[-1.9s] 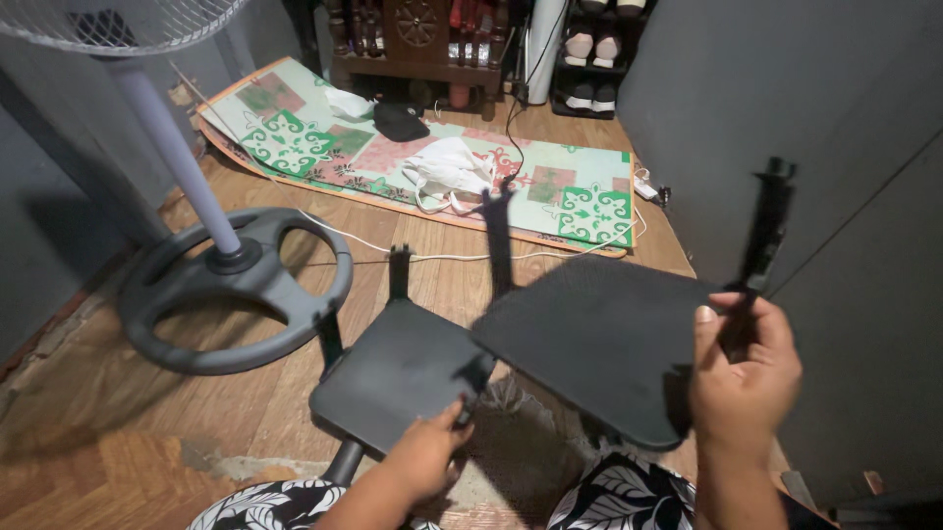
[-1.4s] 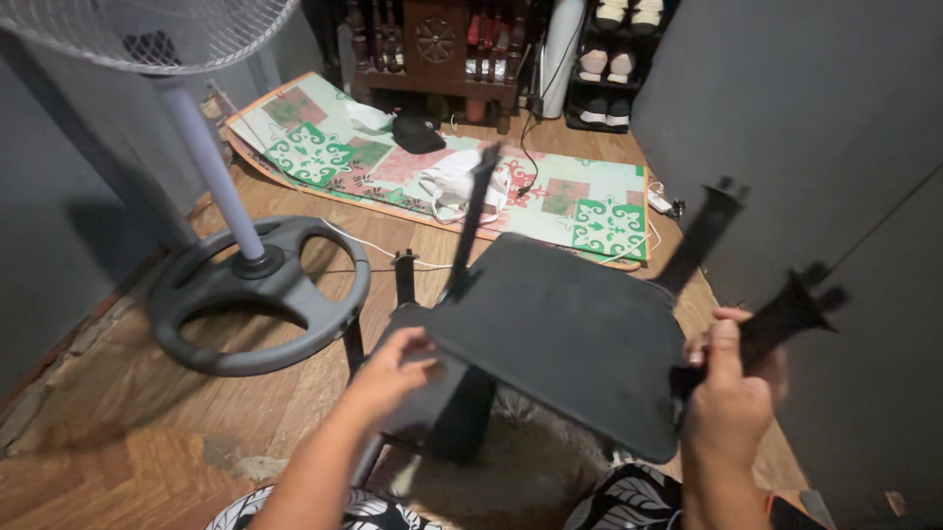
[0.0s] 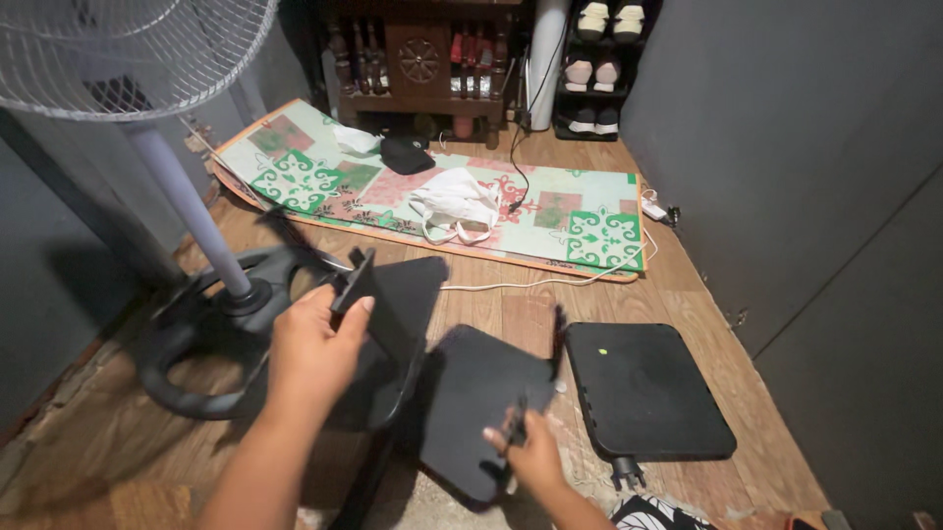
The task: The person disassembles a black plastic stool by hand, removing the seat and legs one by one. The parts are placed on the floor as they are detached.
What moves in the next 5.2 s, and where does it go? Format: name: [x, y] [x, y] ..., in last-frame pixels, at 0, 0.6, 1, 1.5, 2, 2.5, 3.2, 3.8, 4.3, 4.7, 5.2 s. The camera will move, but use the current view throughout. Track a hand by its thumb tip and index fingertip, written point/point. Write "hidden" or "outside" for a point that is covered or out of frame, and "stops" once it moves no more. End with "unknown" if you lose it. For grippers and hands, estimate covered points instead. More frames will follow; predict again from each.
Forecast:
black plastic square panel: [479, 412] [534, 321] [661, 325] [645, 378] stops
black plastic square panel: [361, 346] [461, 404] [461, 404] [461, 404] [437, 390] [425, 380] [451, 378] [468, 391] [452, 394] [465, 383] [482, 386]
flat black plastic leg: [358, 294] [457, 395] [512, 451] [512, 451] [471, 418] [509, 355] [508, 316] [478, 303] [384, 319] [394, 319] [438, 329]
rounded black plastic leg: hidden [383, 354] [383, 354] [383, 354] [367, 333] [397, 296] [382, 318] [371, 340] [302, 457] [313, 493] [422, 529]
flat black plastic leg: [299, 247] [466, 312] [549, 344] [549, 344] [532, 342] hidden hidden [555, 287] [454, 271] [427, 262] [427, 260]
flat black plastic leg: [516, 427] [576, 394] [682, 355] [633, 389] stops
left hand: [367, 304]/[351, 318] [559, 411]/[583, 375] [439, 368]/[440, 348] [414, 431]/[414, 421] [465, 477]/[389, 414] [473, 422]/[446, 402] [458, 385]/[466, 383] [469, 429]/[472, 374] [426, 313]/[426, 304] [401, 292]/[421, 304] [398, 304]/[393, 302]
right hand: [487, 435]/[506, 422] [537, 404]/[557, 362] [639, 358]/[669, 353] [574, 429]/[602, 426] [463, 448]/[474, 431] [481, 387]/[499, 360] [494, 331]/[505, 307] [469, 344]/[490, 288] [428, 415]/[454, 333] [461, 413]/[480, 340] [513, 377]/[538, 322]

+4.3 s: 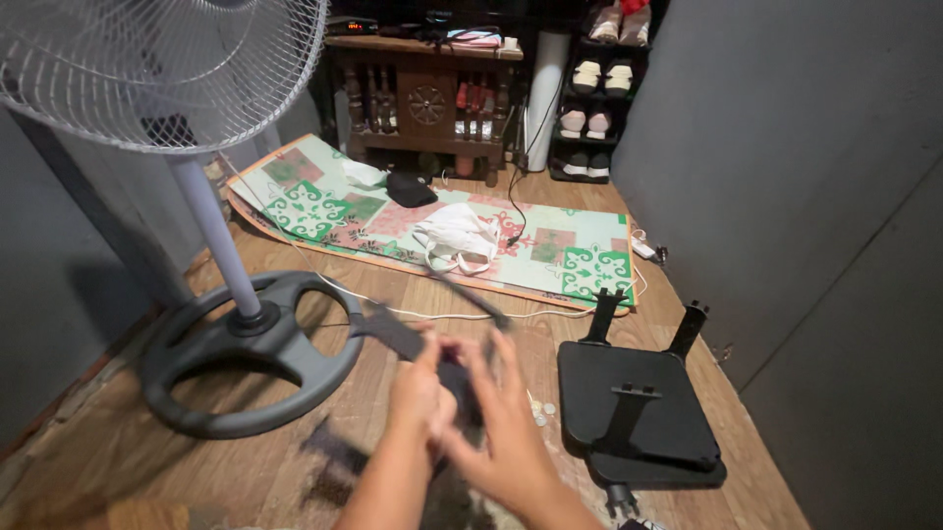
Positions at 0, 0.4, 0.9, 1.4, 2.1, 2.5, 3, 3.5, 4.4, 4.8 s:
black plastic square panel: [464, 405] [475, 396] [492, 398] [483, 380] [491, 383] [516, 390] [536, 387] [538, 395] [512, 408] [543, 390]
flat black plastic leg: [401, 336] [410, 336] [451, 345] [486, 376] [486, 367] [480, 346] [505, 373] [506, 379] [526, 372] [479, 387]
rounded black plastic leg: [339, 449] [346, 483] [445, 514] [475, 519] [485, 510] [466, 491] [486, 479] [487, 488] [484, 499] [483, 504]
flat black plastic leg: [464, 294] [439, 286] [441, 283] [392, 314] [394, 318] [410, 279] [438, 271] [432, 280] [379, 288] [419, 280]
left hand: [434, 334]/[434, 327] [412, 315]/[430, 326] [412, 324]/[406, 323] [480, 385]/[465, 360] [479, 373]/[469, 360] [460, 360]/[458, 325] [503, 378]/[491, 325] [483, 384]/[485, 329] [530, 374]/[520, 331] [474, 413]/[468, 344]
right hand: [438, 428]/[464, 351] [467, 429]/[486, 360] [517, 395]/[541, 344] [507, 407]/[506, 358] [509, 400]/[501, 357] [550, 369]/[551, 333] [572, 385]/[572, 351] [569, 394]/[588, 349] [577, 411]/[594, 358] [593, 401]/[611, 352]

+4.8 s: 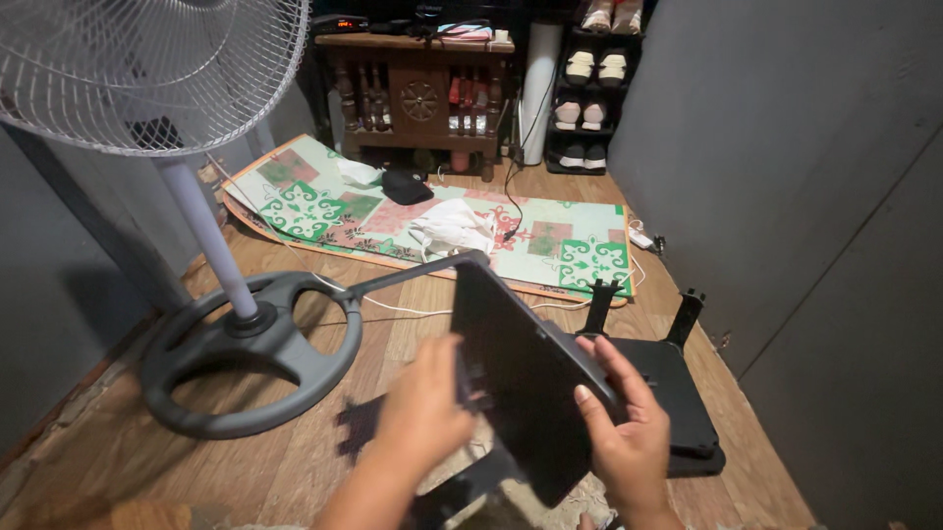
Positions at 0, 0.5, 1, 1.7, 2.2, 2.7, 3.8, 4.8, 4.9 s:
black plastic square panel: [528, 380] [535, 374] [492, 338] [491, 327] [494, 334] [488, 334] [485, 346] [528, 351] [503, 338]
rounded black plastic leg: [460, 492] [527, 481] [440, 500] hidden hidden hidden [507, 388] [489, 413] [499, 412]
flat black plastic leg: [405, 275] [377, 325] hidden hidden hidden hidden hidden hidden hidden
left hand: [463, 405]/[456, 337] [494, 343]/[498, 292] [479, 340]/[461, 332] [468, 345]/[459, 335] [464, 357]/[453, 342] [455, 355]/[443, 341] [446, 351]/[465, 281] [475, 353]/[480, 330] [473, 348]/[471, 326]
right hand: [579, 390]/[597, 342] [580, 370]/[574, 335] [503, 347]/[510, 341] [479, 327]/[486, 322] [470, 341]/[479, 338] [472, 345]/[473, 342] [493, 330]/[468, 337] [475, 362]/[460, 371] [476, 359]/[458, 368]

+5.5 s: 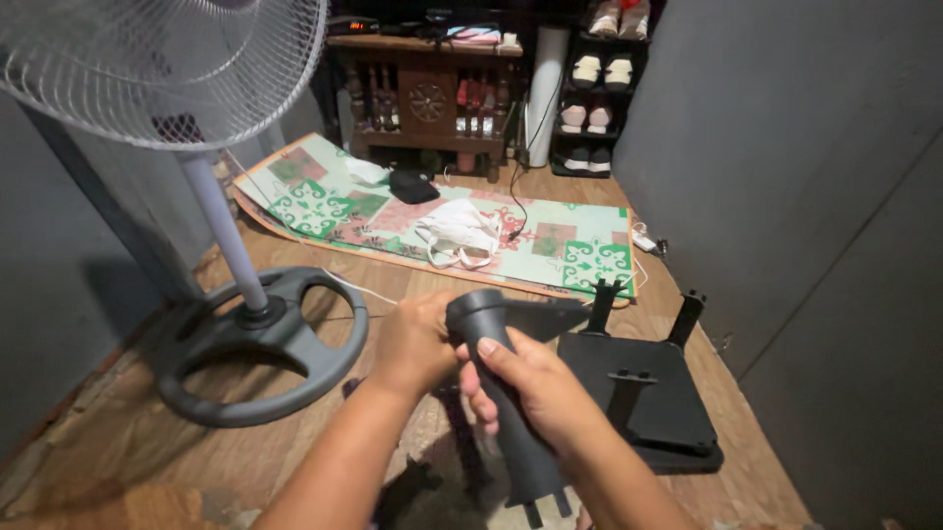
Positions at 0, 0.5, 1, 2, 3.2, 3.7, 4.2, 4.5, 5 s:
black plastic square panel: [508, 336] [504, 333] [409, 339] [404, 293] [508, 338] [518, 340] [552, 362] [534, 323] [440, 355]
rounded black plastic leg: [508, 400] [485, 378] [535, 366] [483, 421] hidden hidden hidden hidden hidden
flat black plastic leg: hidden hidden hidden [558, 380] [483, 394] [487, 403] [478, 428] [503, 379] [452, 385]
left hand: [475, 338]/[472, 311] [464, 294]/[463, 283] [407, 282]/[372, 247] [310, 311]/[291, 298] [439, 329]/[441, 313] [440, 333]/[439, 317] [455, 352]/[455, 335] [474, 303]/[465, 264] [436, 200]/[432, 230]
right hand: [480, 344]/[462, 354] [472, 316]/[455, 326] [541, 315]/[528, 311] [540, 328]/[498, 376] [448, 351]/[461, 356] [462, 342]/[455, 345] [465, 363]/[463, 367] [506, 308]/[495, 319] [475, 302]/[465, 324]

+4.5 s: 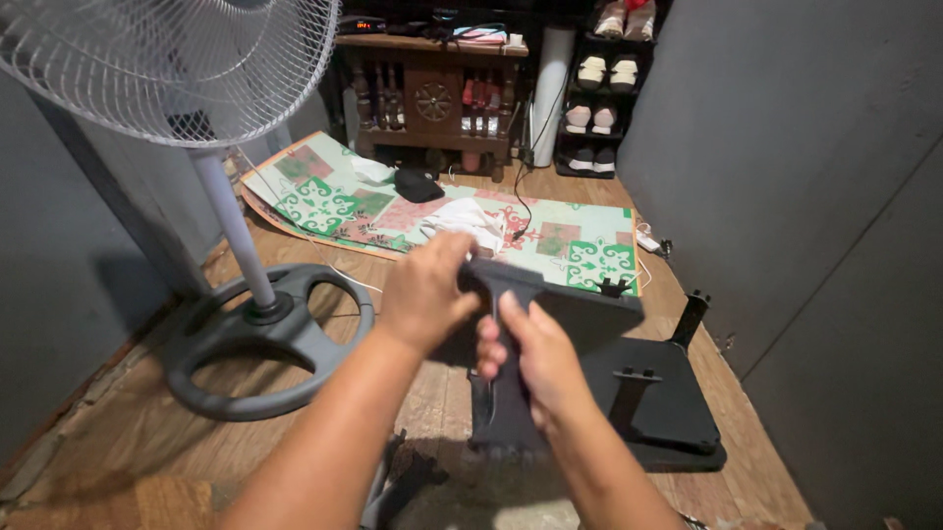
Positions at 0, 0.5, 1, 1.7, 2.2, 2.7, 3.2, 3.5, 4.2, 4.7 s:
black plastic square panel: [538, 317] [449, 350] [458, 369] [493, 344] [505, 329] [498, 331] [498, 340] [493, 344] [490, 312] [476, 394]
flat black plastic leg: [507, 371] [456, 376] [406, 377] [458, 395] [465, 377] [474, 390] [474, 399] [477, 404] [425, 386] [396, 460]
left hand: [479, 296]/[471, 258] [443, 194]/[438, 224] [417, 201]/[420, 228] [422, 303]/[395, 308] [450, 287]/[498, 302] [482, 307]/[498, 319] [479, 315]/[496, 329] [483, 322]/[495, 334] [413, 310]/[420, 320] [402, 390]/[404, 400]
right hand: [510, 301]/[500, 312] [480, 295]/[470, 317] [499, 347]/[499, 352] [504, 326]/[518, 307] [521, 307]/[529, 292] [504, 311]/[522, 297] [507, 321]/[527, 309] [506, 323]/[523, 315] [557, 301]/[558, 309] [554, 394]/[542, 398]

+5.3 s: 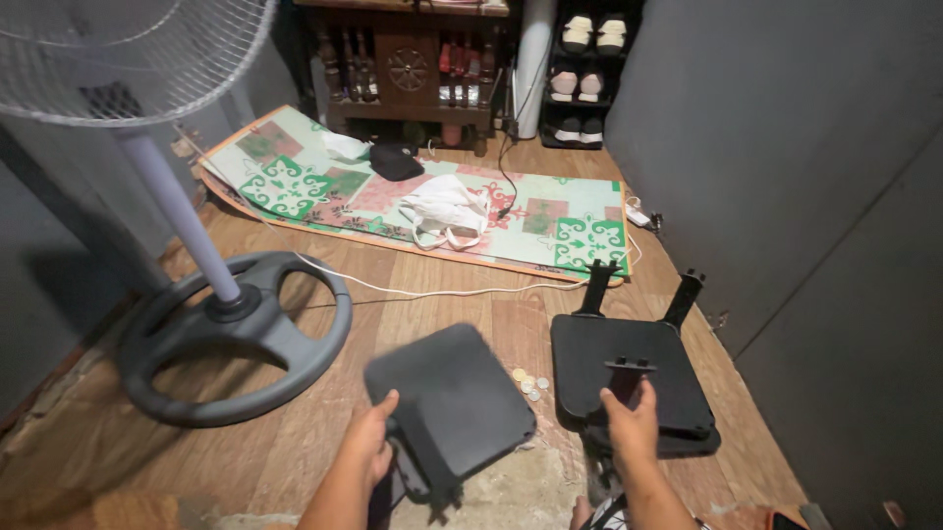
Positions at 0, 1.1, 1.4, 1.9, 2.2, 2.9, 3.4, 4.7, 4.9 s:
black plastic square panel: [629, 374] [374, 367] [459, 349] [439, 446] [473, 407] [496, 441] [467, 398] [303, 320] [335, 335]
black plastic square panel: [449, 400] [398, 500] stops
flat black plastic leg: [421, 459] [425, 486] [427, 507] stops
flat black plastic leg: [625, 383] [462, 406] [489, 444] [487, 419] [512, 401] [500, 415] [501, 390] [495, 461] [495, 461]
left hand: [396, 393]/[381, 397] [385, 323]/[365, 305] [452, 295]/[446, 264] [446, 329]/[468, 272] [442, 343]/[463, 265] [448, 335]/[434, 298] [432, 312]/[409, 286] [268, 311]/[227, 323] [272, 334]/[243, 337]
right hand: [604, 386]/[639, 374] [517, 389]/[483, 388] [470, 416]/[445, 410] [457, 360]/[451, 366] [481, 334]/[466, 344] [475, 343]/[465, 351] [474, 319]/[459, 331] [553, 340]/[547, 362] [551, 321]/[534, 336]

